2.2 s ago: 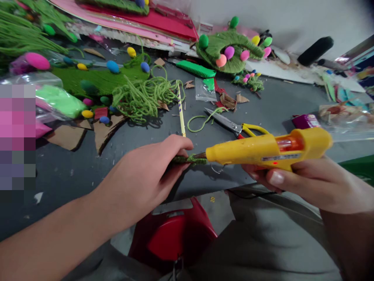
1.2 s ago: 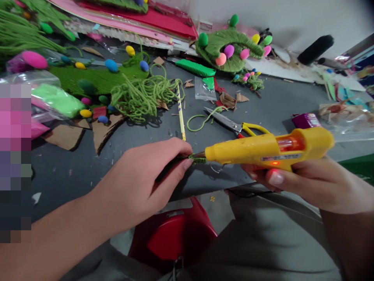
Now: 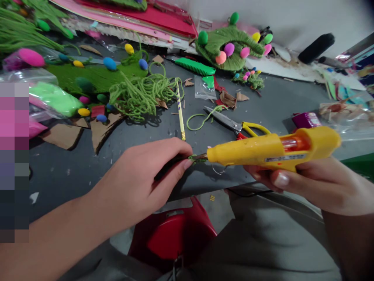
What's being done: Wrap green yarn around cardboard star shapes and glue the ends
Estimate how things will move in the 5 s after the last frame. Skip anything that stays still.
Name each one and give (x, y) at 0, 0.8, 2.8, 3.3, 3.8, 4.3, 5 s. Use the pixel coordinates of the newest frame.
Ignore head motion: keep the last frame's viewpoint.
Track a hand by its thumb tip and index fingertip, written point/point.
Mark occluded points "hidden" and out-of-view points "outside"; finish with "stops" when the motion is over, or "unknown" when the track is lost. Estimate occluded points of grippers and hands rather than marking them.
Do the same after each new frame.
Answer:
yellow hot glue gun: (277, 151) (278, 152) (296, 107) stops
right hand: (268, 187)/(256, 176) (266, 186)/(256, 184) (295, 131)/(307, 141) (219, 161)/(220, 159) (192, 173)/(196, 160) (193, 171)/(196, 159) (220, 145)/(218, 151)

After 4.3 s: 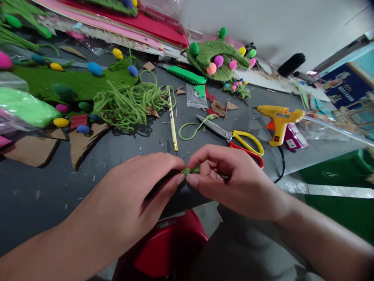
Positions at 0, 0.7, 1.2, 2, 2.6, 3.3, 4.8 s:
left hand: (181, 180)/(186, 177) (183, 180)/(187, 174) (179, 178)/(184, 170) (181, 178)/(184, 172) (183, 180)/(186, 173) (182, 182)/(186, 173) (181, 181)/(189, 170)
right hand: (187, 187)/(189, 173) (213, 158)/(211, 163) (232, 151)/(233, 154) (236, 135)/(237, 139) (197, 177)/(191, 171) (195, 172)/(189, 173) (195, 174)/(189, 172)

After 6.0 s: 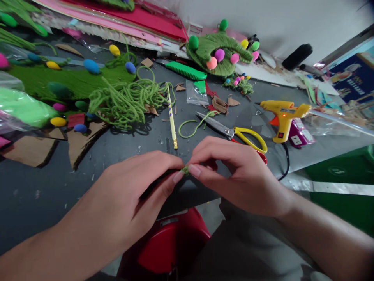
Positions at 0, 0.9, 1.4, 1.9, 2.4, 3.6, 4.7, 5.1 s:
left hand: (180, 182)/(188, 175) (179, 182)/(187, 177) (179, 182)/(186, 176) (180, 179)/(185, 169) (180, 180)/(186, 170) (179, 181)/(189, 169) (180, 179)/(186, 173) (177, 176)/(185, 162)
right hand: (192, 169)/(190, 174) (194, 169)/(191, 175) (193, 168)/(191, 174) (203, 161)/(197, 161) (214, 152)/(209, 158) (189, 174)/(183, 167) (189, 179)/(182, 158) (193, 180)/(179, 159)

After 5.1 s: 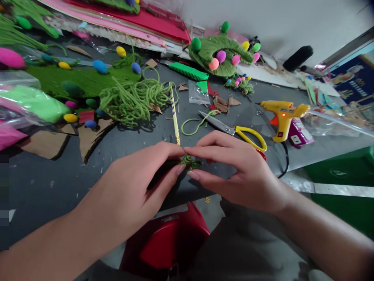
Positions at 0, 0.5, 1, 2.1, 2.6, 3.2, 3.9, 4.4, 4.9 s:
green yarn-wrapped star with red center: (188, 162) (188, 163) (188, 163) (188, 164) (188, 164) (188, 164) (181, 164) (182, 166) (182, 168)
left hand: (180, 170)/(188, 157) (176, 170)/(188, 163) (175, 170)/(187, 165) (175, 171)/(187, 166) (176, 171)/(186, 168) (177, 171)/(187, 164) (181, 171)/(182, 153) (182, 172)/(188, 160) (181, 171)/(187, 157)
right hand: (195, 173)/(183, 153) (195, 169)/(181, 156) (197, 166)/(186, 153) (199, 166)/(195, 166) (196, 157)/(189, 159) (192, 165)/(188, 161) (192, 173)/(190, 164) (198, 177)/(191, 170) (200, 179)/(192, 174)

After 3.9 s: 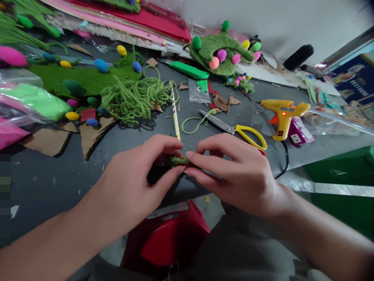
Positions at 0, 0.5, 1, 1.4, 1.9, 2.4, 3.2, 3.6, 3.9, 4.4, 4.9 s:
left hand: (181, 168)/(182, 150) (182, 169)/(188, 158) (181, 168)/(188, 154) stops
right hand: (192, 171)/(190, 162) (199, 174)/(191, 168) (200, 176)/(192, 171) (199, 176)/(192, 171) (197, 175)/(191, 169) (198, 177)/(192, 174) (194, 171)/(190, 172) (192, 170)/(191, 173) (190, 171)/(192, 172) (191, 169)/(188, 169) (193, 166)/(189, 164)

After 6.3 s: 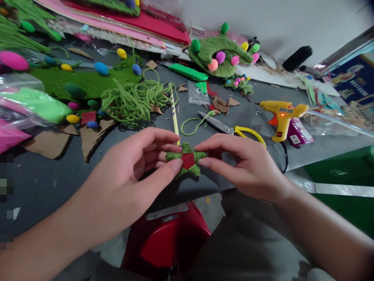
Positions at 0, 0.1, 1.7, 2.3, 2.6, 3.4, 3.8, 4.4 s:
green yarn-wrapped star with red center: (188, 160) (188, 160) (196, 147) (193, 159) stops
left hand: (184, 161)/(180, 143) (178, 164)/(178, 143) (166, 188)/(187, 178) (184, 188)/(201, 164) (175, 185)/(196, 166) (172, 132)/(179, 118) (161, 136)/(174, 127) (177, 142)/(188, 132)
right hand: (202, 162)/(194, 153) (203, 161)/(197, 152) (213, 128)/(219, 134) (240, 109)/(240, 122) (276, 91)/(270, 119) (204, 130)/(195, 124) (186, 129)/(187, 133) (196, 133)/(193, 136)

